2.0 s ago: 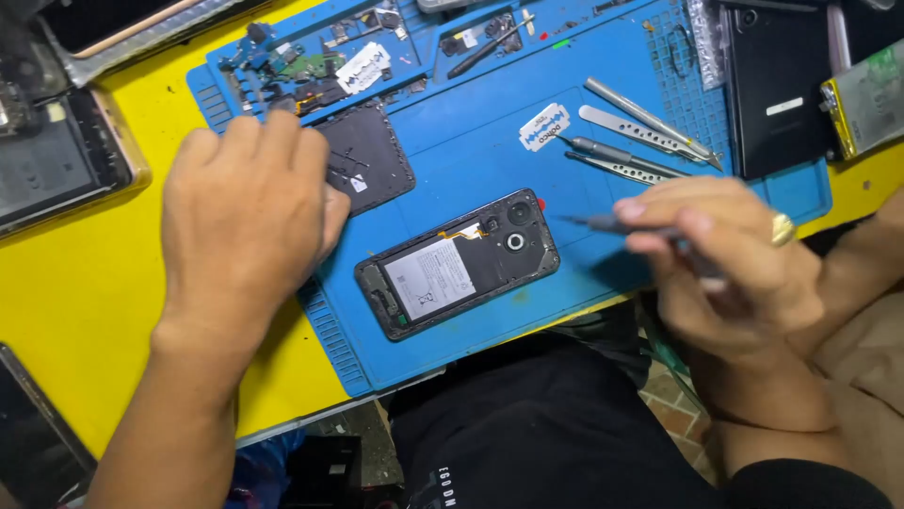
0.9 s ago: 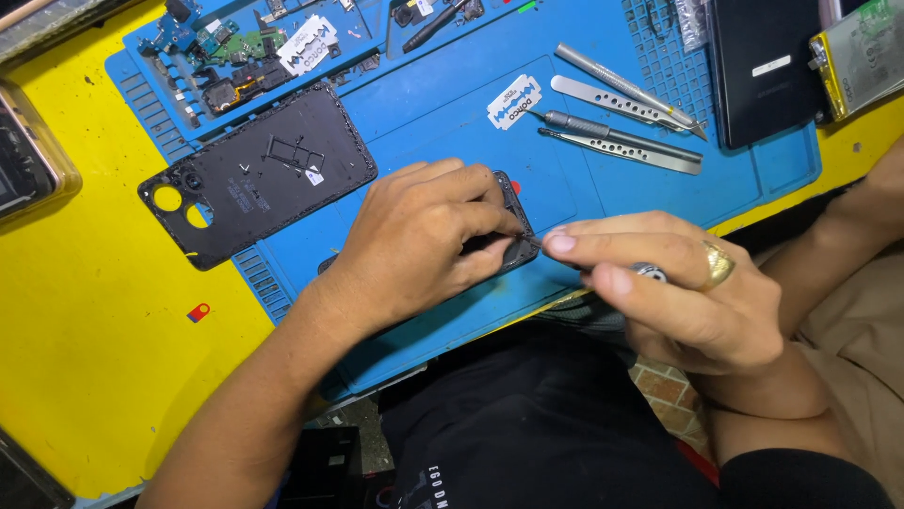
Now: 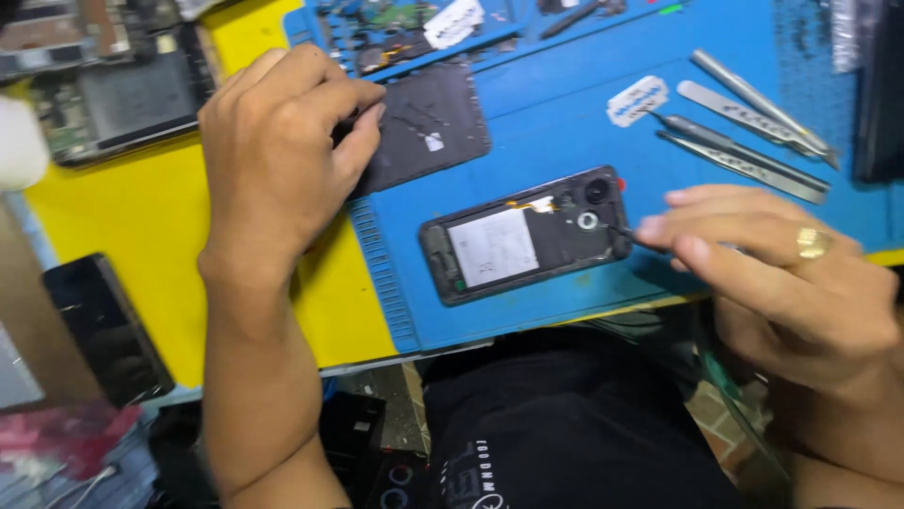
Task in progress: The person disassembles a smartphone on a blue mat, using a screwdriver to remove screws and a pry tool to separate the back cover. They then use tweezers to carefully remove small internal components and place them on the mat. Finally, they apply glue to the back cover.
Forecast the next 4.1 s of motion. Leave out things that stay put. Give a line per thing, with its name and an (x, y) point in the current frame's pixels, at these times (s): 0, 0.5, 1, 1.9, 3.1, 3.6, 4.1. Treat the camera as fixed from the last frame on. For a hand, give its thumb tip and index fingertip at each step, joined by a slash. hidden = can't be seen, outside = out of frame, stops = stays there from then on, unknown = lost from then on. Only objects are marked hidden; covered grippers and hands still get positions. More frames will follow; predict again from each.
grey precision screwdriver: (661, 243) (657, 239) (654, 249) (672, 244) (671, 246) (681, 247) (719, 268)
left hand: (376, 105)/(369, 98) (381, 130)/(371, 120) (370, 123)/(364, 124) (362, 118)/(364, 125) (359, 130)/(354, 120) (371, 105)/(354, 115) (603, 246)/(606, 233)
right hand: (728, 241)/(684, 241) (692, 238)/(674, 223) (668, 258)/(650, 260) (694, 241)/(689, 247) (689, 250)/(698, 250) (695, 252)/(715, 256) (724, 283)/(766, 285)

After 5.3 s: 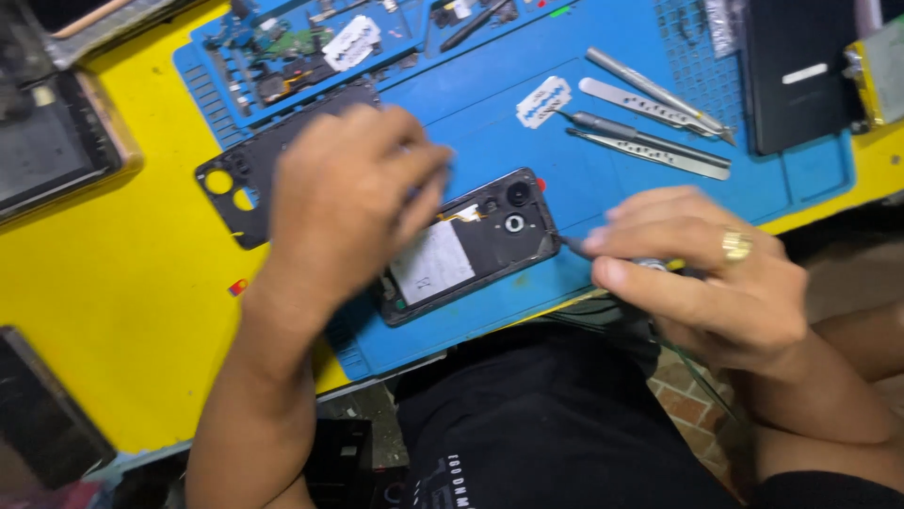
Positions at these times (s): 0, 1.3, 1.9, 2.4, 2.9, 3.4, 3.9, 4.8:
grey precision screwdriver: (596, 254) (608, 266) (612, 278) (605, 274) (600, 283) (577, 286) (624, 258) (633, 210)
left hand: (447, 166)/(440, 159) (512, 227)/(490, 221) (541, 252)/(540, 247) (524, 258)/(550, 246) (515, 249)/(535, 226) (325, 167)/(310, 147) (343, 161)/(327, 150) (376, 179)/(364, 191)
right hand: (619, 273)/(597, 261) (611, 275)/(629, 278) (615, 304)/(631, 298) (636, 308)/(615, 287) (601, 316)/(590, 301) (586, 317)/(573, 300) (648, 268)/(680, 261) (660, 220)/(677, 189)

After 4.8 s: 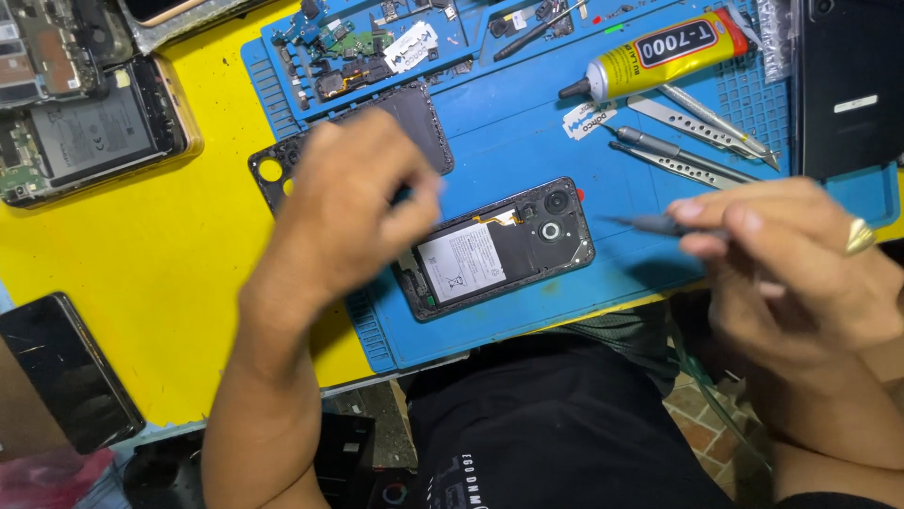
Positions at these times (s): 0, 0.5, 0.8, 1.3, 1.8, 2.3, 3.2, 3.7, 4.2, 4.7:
grey precision screwdriver: (681, 228) (625, 295) (612, 305) (593, 308) (588, 294) (580, 289) (657, 253) (660, 226) (634, 236) (628, 218)
left hand: (428, 179)/(415, 190) (544, 272)/(539, 267) (544, 272)/(547, 268) (534, 275)/(552, 268) (369, 142)/(360, 133) (378, 160)/(370, 150) (578, 242)/(576, 230) (576, 223)/(575, 214) (569, 223)/(582, 211) (490, 150)/(492, 135)
right hand: (706, 240)/(731, 210) (637, 321)/(662, 311) (635, 348)/(626, 327) (597, 351)/(579, 329) (624, 312)/(584, 301) (622, 298)/(577, 299) (654, 268)/(690, 262) (670, 247)/(674, 231) (628, 278)/(612, 244) (591, 240)/(623, 217)

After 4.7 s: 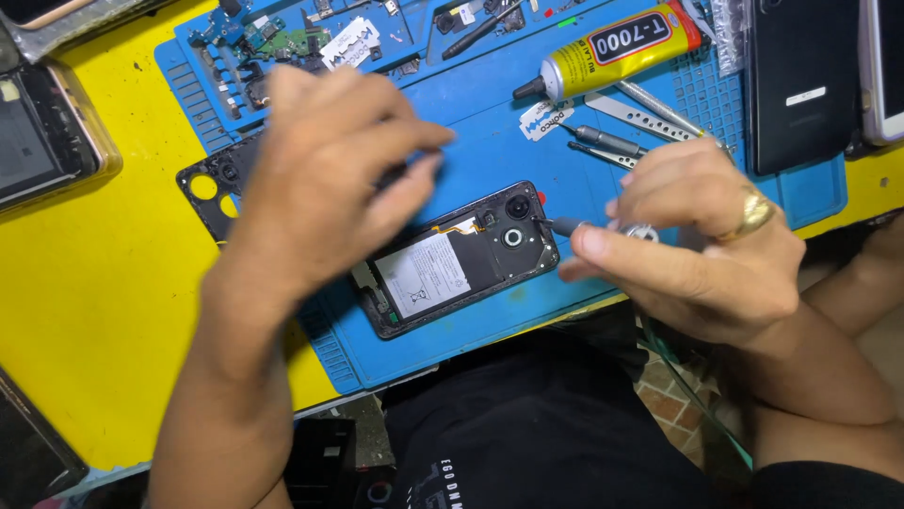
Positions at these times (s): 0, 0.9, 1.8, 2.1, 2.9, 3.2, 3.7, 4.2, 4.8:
grey precision screwdriver: (588, 230) (580, 225) (336, 119) (309, 113) outside (564, 106) (436, 240) (353, 281) (350, 295)
left hand: (441, 159)/(442, 142) (276, 172)/(267, 153) (275, 161)/(287, 173) (262, 157)/(278, 174) (298, 177)/(294, 198) (320, 174)/(328, 183) (354, 279)/(347, 263) (351, 271)/(341, 264) (348, 268)/(358, 264)
right hand: (551, 252)/(582, 231) (612, 222)/(596, 194) (329, 181)/(313, 148) (302, 164)/(311, 146) (455, 7)/outside (575, 94)/(561, 78) (462, 238)/(435, 207) (394, 266)/(345, 267) (393, 309)/(334, 310)

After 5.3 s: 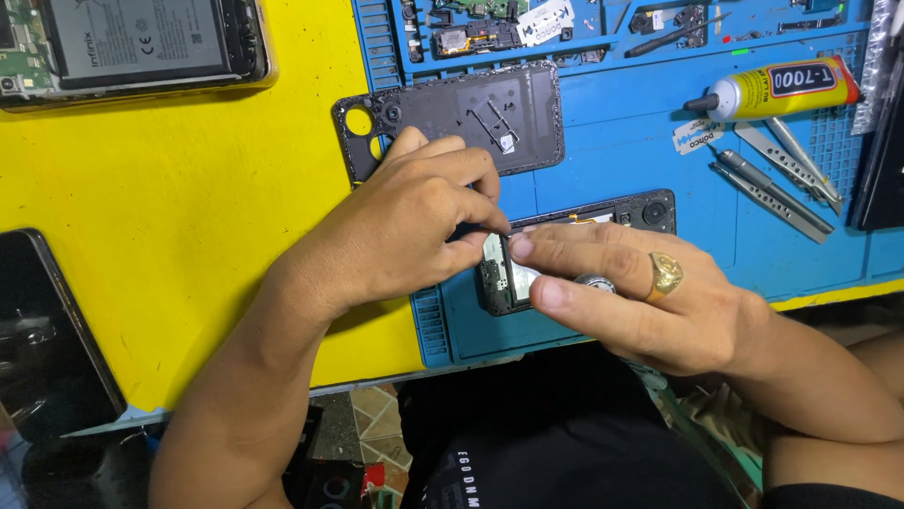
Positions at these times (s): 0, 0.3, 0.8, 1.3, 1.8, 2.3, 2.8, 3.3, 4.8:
grey precision screwdriver: (562, 269) (546, 257) (548, 242) (544, 237) (541, 237) (542, 239) (550, 234) (666, 176) (555, 307)
left hand: (488, 237)/(504, 238) (490, 238)/(503, 232) (491, 245)/(485, 232) (487, 241)/(486, 234) (491, 248)/(487, 236) (492, 248)/(486, 235) (492, 240)/(484, 231) (434, 110)/(436, 141) (490, 270)/(506, 266)
right hand: (557, 305)/(543, 279) (544, 299)/(529, 274) (519, 258)/(518, 244) (511, 235)/(508, 237) (489, 243)/(497, 234) (499, 249)/(499, 244) (550, 254)/(557, 218) (637, 185)/(705, 139) (523, 316)/(535, 315)

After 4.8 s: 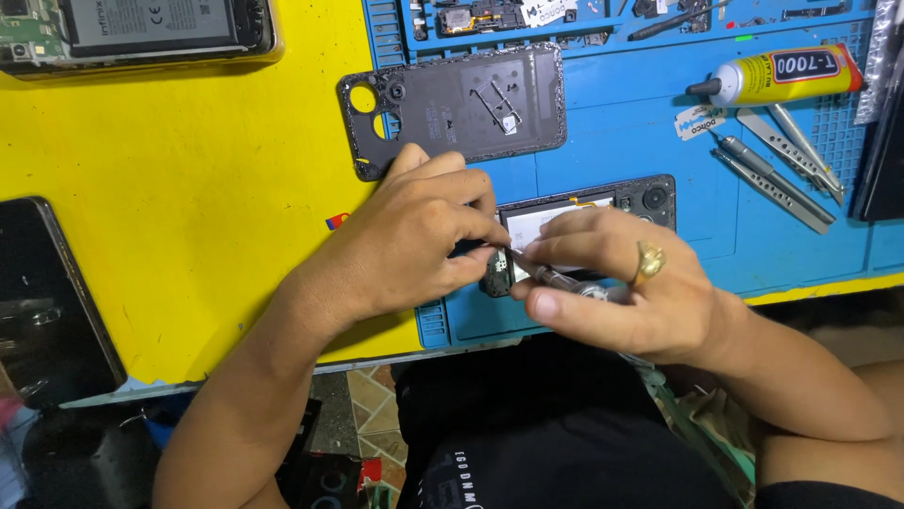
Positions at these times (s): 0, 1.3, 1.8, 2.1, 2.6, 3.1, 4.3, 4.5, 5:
grey precision screwdriver: (554, 279) (565, 253) (567, 252) (593, 289) (586, 299) (583, 310) (568, 318) (568, 318) (565, 310)
left hand: (490, 248)/(507, 244) (452, 108)/(441, 109) (499, 252)/(493, 239) (509, 269)/(509, 263) (515, 274)/(508, 268) (511, 273)/(508, 267) (493, 280)/(513, 268) stops
right hand: (522, 290)/(533, 283) (525, 261)/(540, 248) (561, 250)/(548, 249) (585, 295)/(615, 290) (618, 298)/(641, 311) (582, 325)/(606, 318) (568, 350)/(562, 339) (571, 347)/(561, 333) (573, 338)/(567, 321)

